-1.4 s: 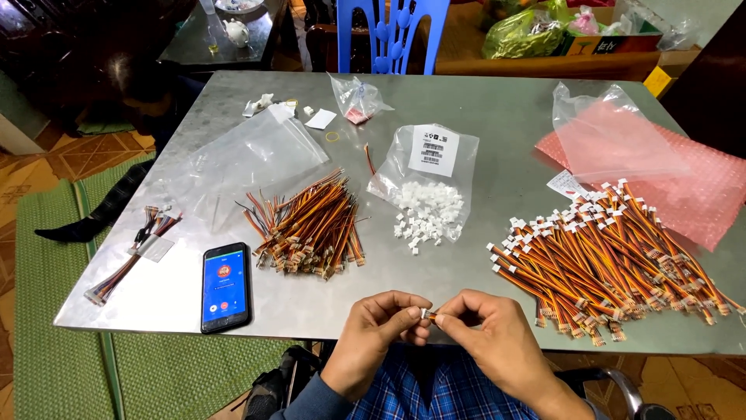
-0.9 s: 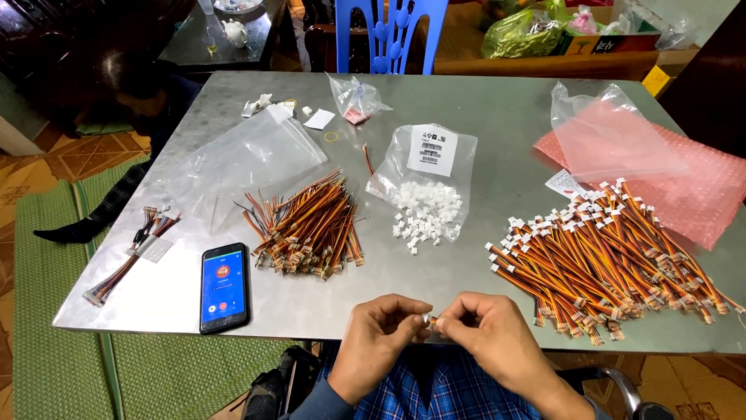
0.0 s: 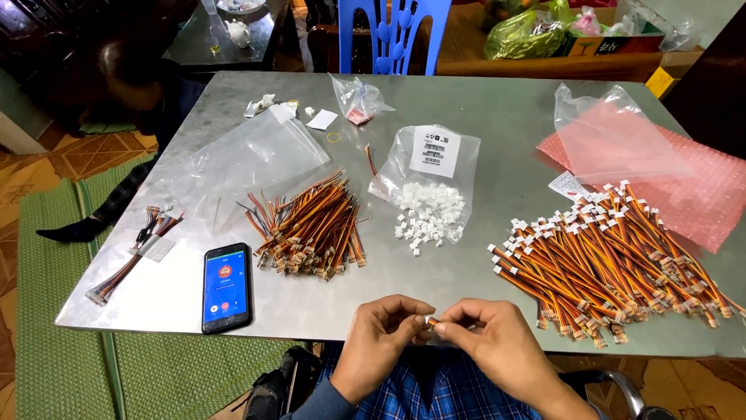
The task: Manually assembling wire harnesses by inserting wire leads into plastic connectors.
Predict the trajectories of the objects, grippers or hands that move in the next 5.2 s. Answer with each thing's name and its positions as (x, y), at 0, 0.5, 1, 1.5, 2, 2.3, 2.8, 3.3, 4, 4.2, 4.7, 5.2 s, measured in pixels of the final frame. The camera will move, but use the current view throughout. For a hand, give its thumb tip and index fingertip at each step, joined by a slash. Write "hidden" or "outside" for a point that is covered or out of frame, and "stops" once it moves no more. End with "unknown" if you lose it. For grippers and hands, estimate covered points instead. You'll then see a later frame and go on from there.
left hand: (425, 316)/(434, 312) (425, 317)/(435, 314) (425, 315)/(434, 313) (424, 313)/(433, 312) (424, 312)/(432, 311) (424, 312)/(432, 311) (424, 312)/(432, 311) (422, 311)/(432, 308) (424, 304)/(426, 324) (429, 307)/(427, 326) (422, 302)/(421, 325) (434, 308)/(430, 326)

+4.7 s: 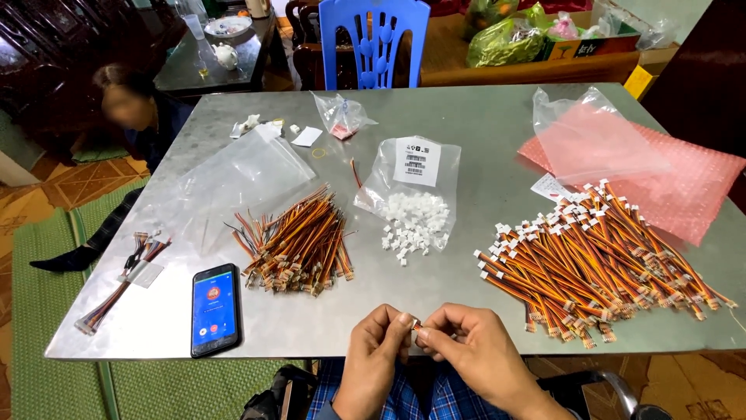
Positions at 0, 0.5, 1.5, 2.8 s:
orange wire harness with white connector: (416, 327) (423, 334) (527, 289) hidden
left hand: (408, 313)/(409, 336) (419, 318)/(417, 337) (292, 246)/(284, 244) (438, 357)/(434, 370)
right hand: (417, 332)/(420, 342) (426, 336)/(428, 344) (525, 295)/(521, 283) (434, 327)/(439, 335)

